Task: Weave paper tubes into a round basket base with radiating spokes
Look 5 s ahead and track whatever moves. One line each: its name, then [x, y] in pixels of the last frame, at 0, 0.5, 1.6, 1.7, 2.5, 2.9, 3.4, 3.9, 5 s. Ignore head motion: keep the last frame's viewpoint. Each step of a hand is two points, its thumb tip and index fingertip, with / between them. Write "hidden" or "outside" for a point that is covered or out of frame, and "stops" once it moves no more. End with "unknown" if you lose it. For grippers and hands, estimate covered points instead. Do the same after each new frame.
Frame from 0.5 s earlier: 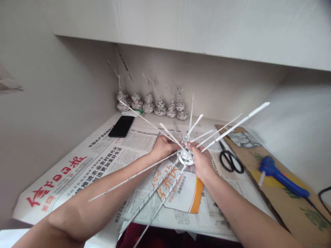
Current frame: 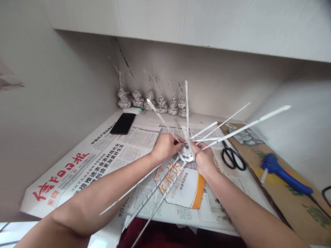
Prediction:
woven paper tube base with spokes: [187, 153] [188, 151] [183, 156] [184, 157] [185, 158] [184, 155] [184, 153] [183, 142] [186, 150]
left hand: [184, 143]/[185, 143] [187, 141]/[184, 143] [187, 142]/[181, 142] [186, 142]/[181, 141] [188, 147]/[181, 144] [186, 145]/[182, 143] [184, 144]/[181, 142] [178, 135]/[177, 134] [185, 144]/[181, 142]
right hand: [188, 140]/[189, 144] [189, 139]/[189, 140] [183, 144]/[182, 145] [183, 145]/[183, 143] [185, 144]/[184, 144] [185, 143]/[186, 145] [191, 138]/[189, 136] [184, 143]/[185, 138] [189, 139]/[187, 140]

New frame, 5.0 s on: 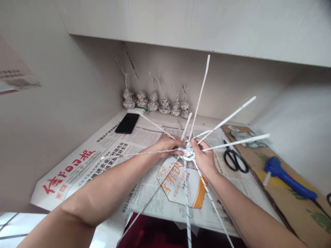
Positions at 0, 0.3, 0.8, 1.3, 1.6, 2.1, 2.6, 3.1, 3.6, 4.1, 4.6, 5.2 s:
left hand: [187, 144]/[183, 143] [190, 145]/[186, 142] [191, 145]/[186, 145] [191, 143]/[185, 140] [192, 144]/[189, 142] [193, 144]/[188, 142] [186, 144]/[190, 142] [191, 144]/[188, 142] [191, 143]/[187, 142] [186, 137]/[186, 141] [192, 145]/[186, 142] [181, 141]/[183, 138]

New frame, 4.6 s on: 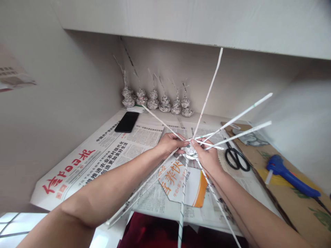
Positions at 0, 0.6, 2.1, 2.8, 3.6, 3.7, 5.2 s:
left hand: [193, 143]/[187, 141] [181, 140]/[184, 137] [191, 138]/[185, 139] [188, 143]/[186, 145] [188, 142]/[185, 143] [188, 142]/[185, 143] [189, 145]/[185, 145]
right hand: [191, 140]/[192, 143] [193, 140]/[195, 140] [190, 141]/[190, 143] [189, 143]/[189, 144] [193, 152]/[185, 139] [196, 152]/[186, 140] [192, 143]/[189, 140]

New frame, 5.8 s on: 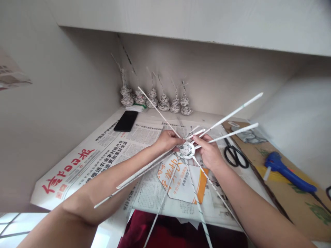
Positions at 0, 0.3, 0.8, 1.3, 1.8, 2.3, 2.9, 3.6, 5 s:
right hand: [194, 136]/[194, 138] [196, 135]/[193, 131] [194, 136]/[193, 132] [198, 134]/[199, 128] [191, 138]/[192, 138] stops

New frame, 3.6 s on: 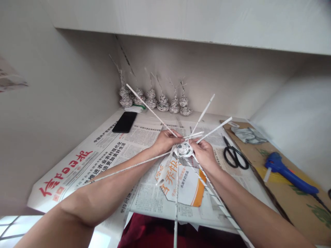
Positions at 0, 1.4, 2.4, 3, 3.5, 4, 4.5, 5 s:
woven paper tube base with spokes: [184, 150] [182, 151] [181, 153] [184, 151] [183, 155] stops
left hand: [187, 140]/[183, 138] [186, 142]/[185, 140] [187, 139]/[185, 141] [186, 139]/[186, 140] [180, 139]/[179, 135] [186, 142]/[181, 141] [187, 146]/[181, 143] [187, 147]/[182, 144]
right hand: [188, 139]/[190, 142] [187, 140]/[189, 140] [186, 142]/[188, 143] [189, 139]/[192, 139] [186, 142]/[187, 143] [185, 144]/[187, 144] stops

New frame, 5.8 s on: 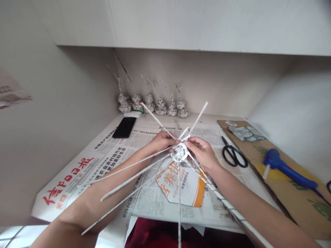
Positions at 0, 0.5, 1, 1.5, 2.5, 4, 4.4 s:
woven paper tube base with spokes: [179, 152] [179, 154] [176, 143] [181, 151] [182, 152] [183, 152] [184, 150]
left hand: [182, 142]/[179, 142] [181, 144]/[179, 143] [178, 136]/[175, 136] [182, 140]/[179, 139] [186, 140]/[184, 141] [185, 139]/[180, 138] [182, 139]/[181, 139]

